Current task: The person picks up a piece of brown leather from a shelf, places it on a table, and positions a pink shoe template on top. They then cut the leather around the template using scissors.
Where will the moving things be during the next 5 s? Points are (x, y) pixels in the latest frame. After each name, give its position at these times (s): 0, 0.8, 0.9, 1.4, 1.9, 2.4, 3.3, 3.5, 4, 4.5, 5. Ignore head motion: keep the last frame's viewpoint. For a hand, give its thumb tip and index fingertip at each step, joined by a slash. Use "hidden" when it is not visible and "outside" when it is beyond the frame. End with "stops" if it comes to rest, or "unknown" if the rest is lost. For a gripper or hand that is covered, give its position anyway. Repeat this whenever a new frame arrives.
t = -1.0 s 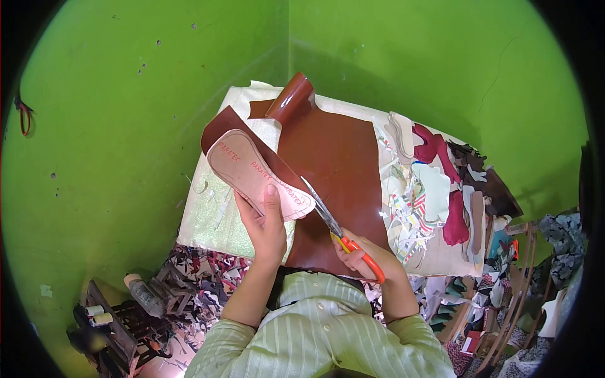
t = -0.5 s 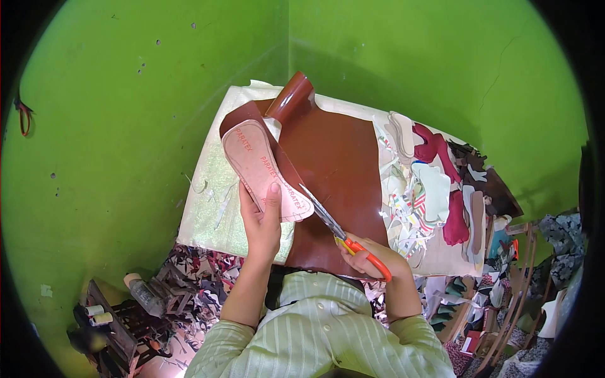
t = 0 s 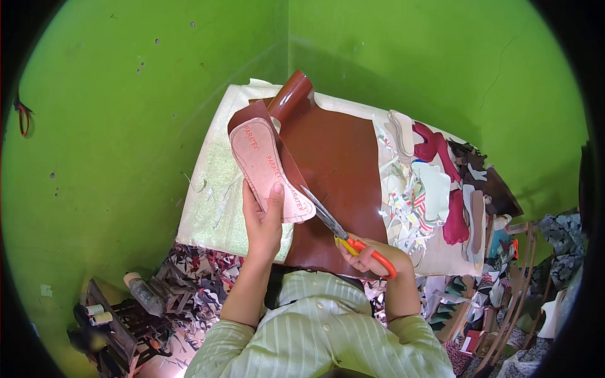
pink shoe template with brown leather backing: (268, 171) (265, 172) (270, 172) (269, 174) (265, 174) (264, 178) (265, 176) (262, 177) (263, 182) (270, 188) (275, 189)
orange-handled scissors: (342, 234) (342, 235) (343, 235) (341, 235) (336, 234) (339, 231) (328, 233) (325, 234) (327, 236) stops
left hand: (276, 185)/(261, 166) (274, 186)/(260, 167) (279, 188)/(265, 168) (278, 189)/(267, 169) (276, 189)/(262, 166) (273, 193)/(257, 171) (274, 194)/(260, 172) (271, 194)/(258, 170) (274, 198)/(260, 174) (283, 203)/(271, 178) (289, 207)/(277, 181)
right hand: (352, 251)/(345, 256) (348, 254)/(348, 253) (351, 251)/(349, 251) (346, 255)/(346, 251) (344, 255)/(340, 251) (347, 249)/(342, 248) (337, 253)/(332, 249) (328, 254)/(330, 253) (329, 257)/(331, 251) (335, 260)/(336, 256) (334, 238)/(330, 254)

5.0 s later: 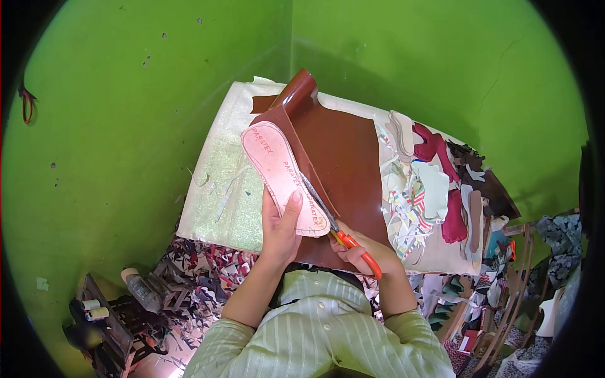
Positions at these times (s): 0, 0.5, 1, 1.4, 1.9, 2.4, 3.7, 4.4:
pink shoe template with brown leather backing: (284, 179) (279, 175) (279, 174) (280, 174) (284, 171) (283, 175) (288, 186) (299, 188)
orange-handled scissors: (337, 229) (330, 224) (327, 223) (326, 223) (328, 222) (329, 222) (334, 229) (338, 228)
left hand: (298, 196)/(285, 171) (293, 189)/(284, 167) (290, 189)/(283, 166) (294, 190)/(285, 165) (288, 186)/(285, 167) (288, 177)/(278, 156) (286, 185)/(279, 162) (297, 186)/(289, 164)
right hand: (339, 229)/(335, 245) (330, 246)/(332, 241) (321, 243)/(324, 244) (319, 239)/(320, 237) (322, 238)/(326, 231) (324, 237)/(332, 236) (325, 250)/(318, 236) (328, 242)/(315, 231)

